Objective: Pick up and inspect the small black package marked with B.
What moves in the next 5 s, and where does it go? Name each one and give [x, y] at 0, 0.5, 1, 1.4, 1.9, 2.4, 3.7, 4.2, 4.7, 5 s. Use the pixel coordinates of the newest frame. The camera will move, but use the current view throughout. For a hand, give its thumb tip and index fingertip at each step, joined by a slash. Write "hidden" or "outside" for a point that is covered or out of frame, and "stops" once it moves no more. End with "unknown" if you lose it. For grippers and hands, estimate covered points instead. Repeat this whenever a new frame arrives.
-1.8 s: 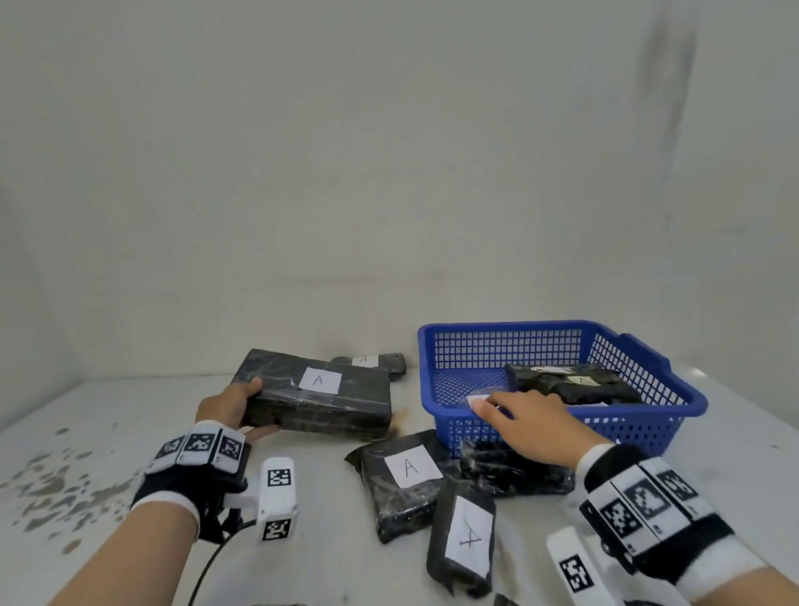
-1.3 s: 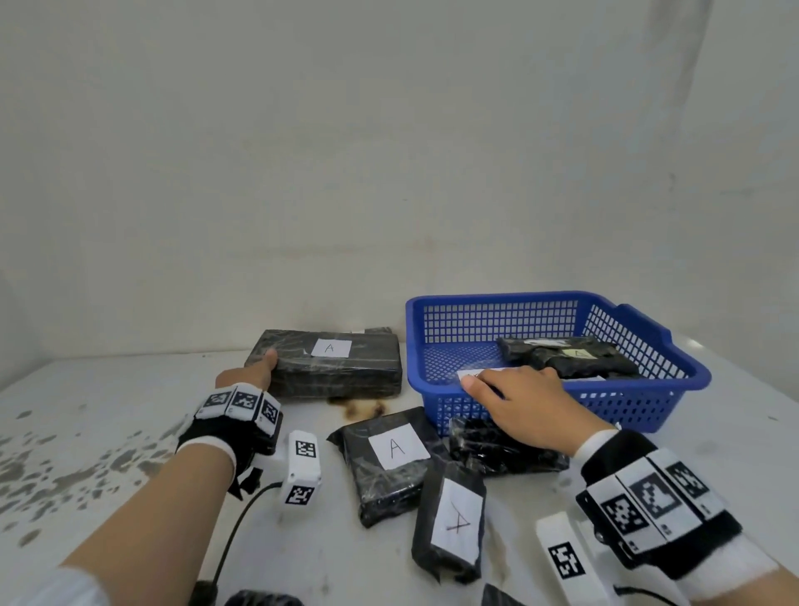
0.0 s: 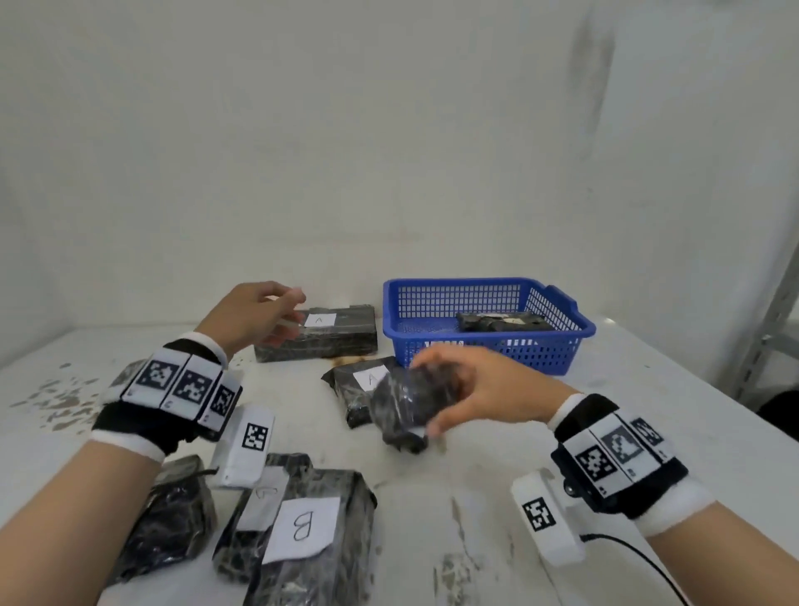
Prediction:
small black package with red B: [412, 402] [379, 239] [385, 238] [391, 230] [391, 230] [392, 235] [382, 234] [385, 242] [387, 242] [383, 232]
left hand: [303, 288]/[305, 301] [379, 253]/[369, 245] [370, 260]/[374, 226] [388, 253]/[380, 214] [386, 244]/[381, 210] [387, 239]/[383, 229] [372, 244]/[368, 201] [375, 241]/[378, 214] [376, 205]/[373, 200] [365, 235]/[370, 216]
right hand: [424, 436]/[403, 377] [402, 291]/[393, 231] [398, 239]/[397, 207] [406, 245]/[405, 209] [403, 243]/[405, 211] [408, 235]/[404, 220] [393, 239]/[392, 200] [390, 237]/[385, 215] [402, 240]/[388, 204] [398, 232]/[397, 179]

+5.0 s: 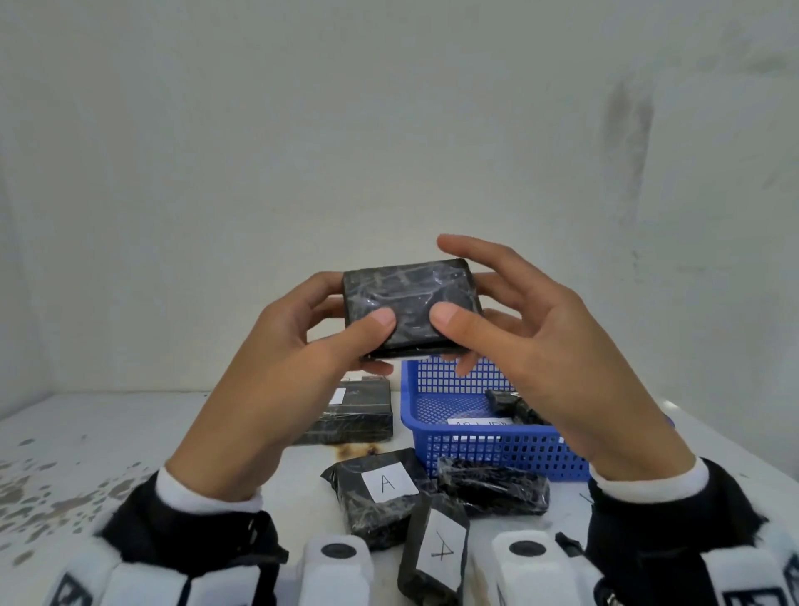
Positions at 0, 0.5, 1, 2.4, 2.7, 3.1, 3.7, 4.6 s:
small black package with red B: [411, 307] [414, 315] [414, 326] [425, 330] [422, 312] [416, 310] [426, 309] [429, 307]
left hand: [387, 313]/[394, 285] [393, 294]/[398, 300] [417, 278]/[398, 316] [393, 289]/[413, 284] [394, 306]/[405, 292] [424, 309]/[402, 301] [411, 269]/[384, 264] [423, 315]/[420, 264]
right hand: [434, 309]/[432, 238] [430, 319]/[431, 278] [443, 295]/[431, 289] [457, 291]/[448, 292] [447, 298]/[442, 243] [440, 312]/[430, 281] [441, 288]/[433, 296] [431, 321]/[415, 285]

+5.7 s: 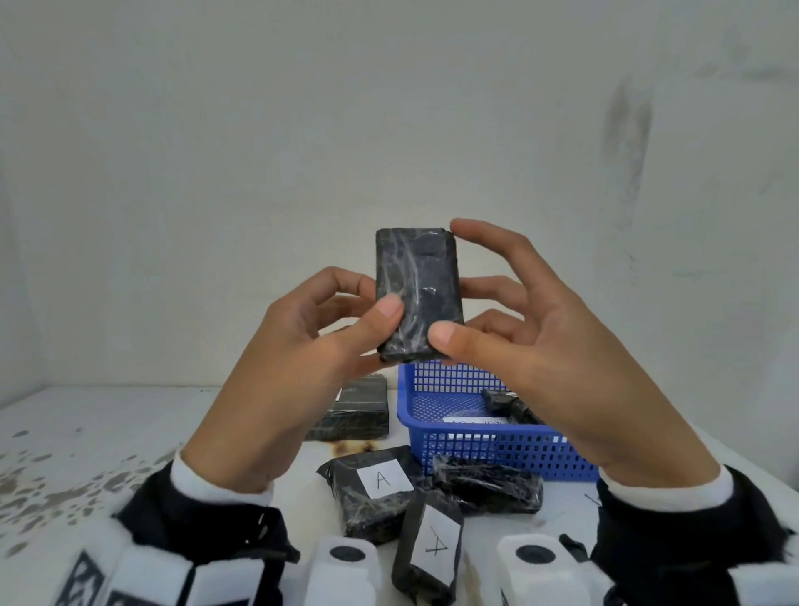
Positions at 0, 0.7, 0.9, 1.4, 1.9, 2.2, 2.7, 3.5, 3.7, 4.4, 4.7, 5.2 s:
small black package with red B: [418, 294] [425, 311] [427, 317] [425, 338] [419, 304] [414, 310] [425, 302] [428, 315] [427, 324] [425, 326] [426, 337] [401, 291]
left hand: [402, 309]/[394, 316] [442, 308]/[413, 274] [414, 301]/[410, 287] [406, 283]/[405, 322] [400, 298]/[399, 267] [411, 300]/[405, 273] [390, 288]/[400, 288] [400, 279]/[390, 323] [393, 278]/[400, 321] [394, 291]/[410, 269] [406, 304]/[414, 300] [330, 261]/[339, 239]
right hand: [428, 328]/[444, 219] [435, 319]/[433, 247] [439, 317]/[434, 253] [433, 317]/[431, 292] [422, 311]/[412, 268] [413, 322]/[409, 284] [416, 343]/[412, 261] [430, 307]/[431, 245] [438, 307]/[427, 253] [438, 305]/[429, 248] [422, 316]/[410, 299] [417, 321]/[418, 264]

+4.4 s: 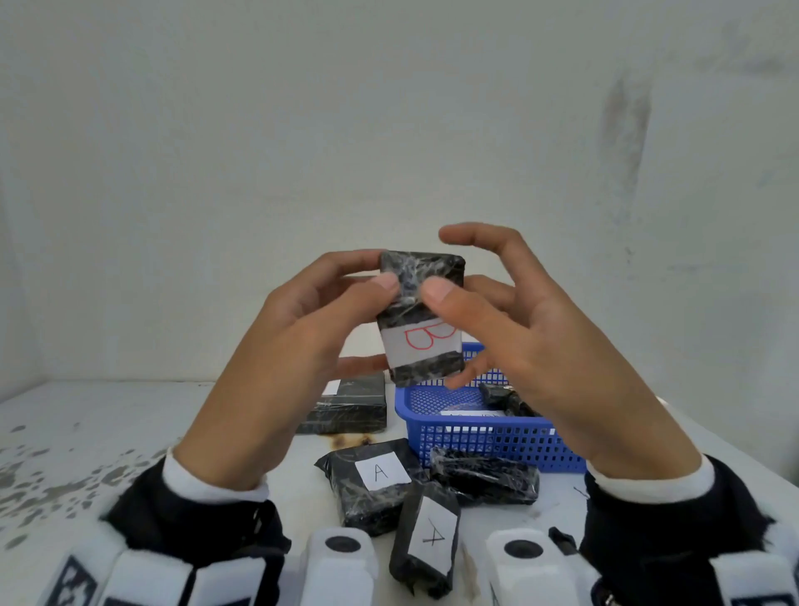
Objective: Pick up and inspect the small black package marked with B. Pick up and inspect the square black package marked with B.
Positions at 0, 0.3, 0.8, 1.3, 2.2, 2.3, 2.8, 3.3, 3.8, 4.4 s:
small black package with red B: [421, 317] [422, 329] [397, 283] [409, 283] [472, 349] [479, 370] [459, 408] hidden hidden hidden
left hand: [390, 282]/[406, 261] [401, 295]/[410, 292] [326, 254]/[335, 231] [428, 300]/[400, 256] [401, 332]/[354, 295] [402, 352]/[358, 319] [418, 399]/[420, 394] [417, 398]/[420, 395] [414, 408]/[406, 360] [260, 426]/[279, 431]
right hand: [433, 296]/[425, 240] [418, 307]/[406, 291] [413, 313]/[414, 256] [442, 311]/[427, 254] [487, 348]/[489, 317] [490, 369]/[482, 332] [463, 400]/[464, 396] [472, 408]/[462, 412] [489, 400]/[474, 396] outside

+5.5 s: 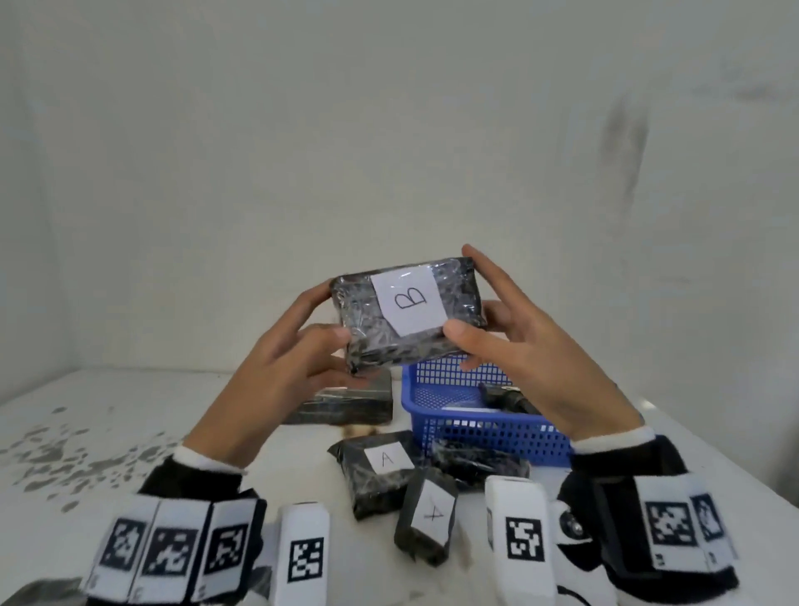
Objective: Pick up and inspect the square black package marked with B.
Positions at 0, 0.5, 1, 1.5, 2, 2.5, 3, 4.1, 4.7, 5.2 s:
square black package with black B: [408, 311] [421, 288] [414, 291] [415, 297] [411, 308] [414, 316] [421, 315] [417, 297] [420, 314] [419, 309]
left hand: [346, 338]/[351, 278] [379, 313]/[359, 217] [394, 319]/[372, 243] [414, 300]/[378, 251] [389, 278]/[372, 262] [368, 265]/[373, 266] [408, 289]/[380, 256] [399, 277]/[382, 239] [389, 270]/[388, 257] [412, 312]/[383, 248]
right hand: [450, 324]/[465, 236] [473, 302]/[480, 233] [452, 318]/[468, 238] [443, 303]/[465, 250] [461, 287]/[457, 268] [453, 290]/[460, 285] [448, 294]/[466, 269] [440, 303]/[456, 248] [458, 283]/[454, 280] [428, 316]/[455, 268]

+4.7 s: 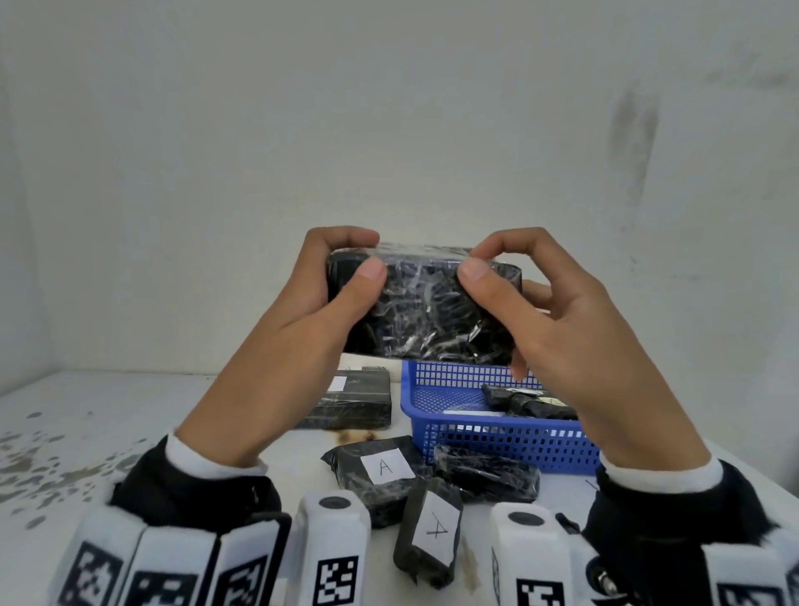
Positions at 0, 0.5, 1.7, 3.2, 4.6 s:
square black package with black B: [423, 304] [422, 298] [425, 278] [422, 286] [410, 292]
left hand: [387, 251]/[386, 238] [414, 301]/[380, 228] [400, 277]/[355, 188] [414, 303]/[362, 221] [354, 235]/[356, 237]
right hand: [470, 264]/[463, 265] [434, 304]/[464, 250] [455, 295]/[470, 227] [461, 282]/[462, 213] [463, 267]/[445, 240]

